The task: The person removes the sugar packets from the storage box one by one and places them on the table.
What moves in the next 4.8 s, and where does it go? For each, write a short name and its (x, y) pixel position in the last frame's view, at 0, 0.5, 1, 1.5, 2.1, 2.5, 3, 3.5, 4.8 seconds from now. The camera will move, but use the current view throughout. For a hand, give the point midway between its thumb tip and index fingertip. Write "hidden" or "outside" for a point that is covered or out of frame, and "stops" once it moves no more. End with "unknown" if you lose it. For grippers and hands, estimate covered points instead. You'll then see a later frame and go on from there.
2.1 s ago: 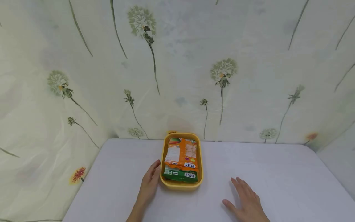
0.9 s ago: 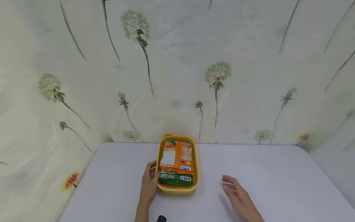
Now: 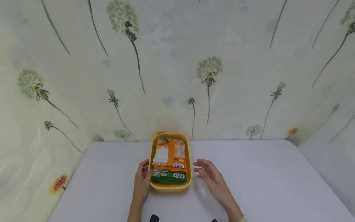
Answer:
right hand: (204, 163) (199, 162) (190, 161) (185, 158) (184, 155) (182, 154) (181, 153) (180, 153) (181, 150)

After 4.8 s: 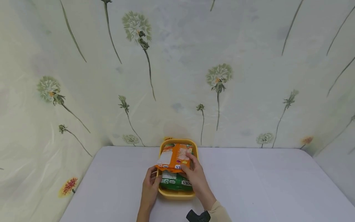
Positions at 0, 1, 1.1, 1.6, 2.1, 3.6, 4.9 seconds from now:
orange Fox's candy packet: (175, 158) (184, 159) (188, 157) (192, 156) (198, 157) (216, 157) (214, 165)
right hand: (190, 156) (201, 157) (205, 156) (210, 155) (215, 153) (233, 154) (232, 162)

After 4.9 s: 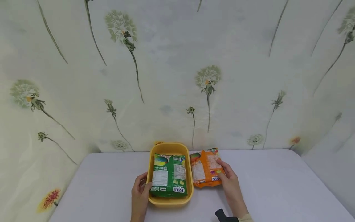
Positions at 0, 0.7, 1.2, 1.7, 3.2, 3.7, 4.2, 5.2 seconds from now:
right hand: (224, 164) (222, 165) (224, 165) (223, 165) (209, 160) (200, 161) (194, 162) (185, 166)

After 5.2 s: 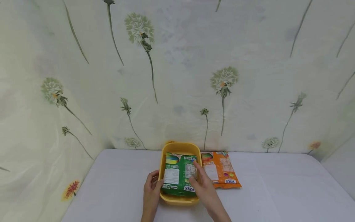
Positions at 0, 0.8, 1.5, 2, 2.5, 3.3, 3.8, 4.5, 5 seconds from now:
green Fox's candy packet: (180, 175) (181, 175) (179, 175) (179, 175) (179, 174) (178, 174) (179, 175) (186, 175) (191, 173)
right hand: (196, 166) (195, 167) (195, 166) (195, 167) (194, 167) (191, 170) (195, 168) (204, 165) (210, 164)

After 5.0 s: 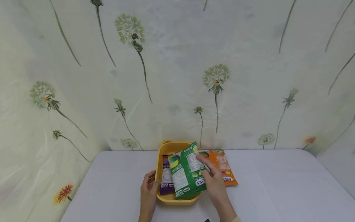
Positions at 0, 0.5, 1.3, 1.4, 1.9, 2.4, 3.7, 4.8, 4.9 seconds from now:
green Fox's candy packet: (187, 171) (191, 170) (200, 167) (201, 166) (205, 166) (209, 165) (220, 163) (230, 164) (231, 164)
right hand: (205, 161) (208, 160) (218, 158) (218, 158) (224, 156) (228, 156) (240, 155) (250, 156) (250, 156)

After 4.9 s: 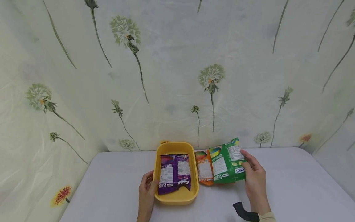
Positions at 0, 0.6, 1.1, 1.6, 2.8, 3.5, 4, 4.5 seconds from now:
green Fox's candy packet: (228, 162) (235, 162) (239, 162) (241, 163) (244, 165) stops
right hand: (246, 154) (254, 155) (258, 155) (260, 156) (266, 161) (267, 164) (271, 162) (256, 155)

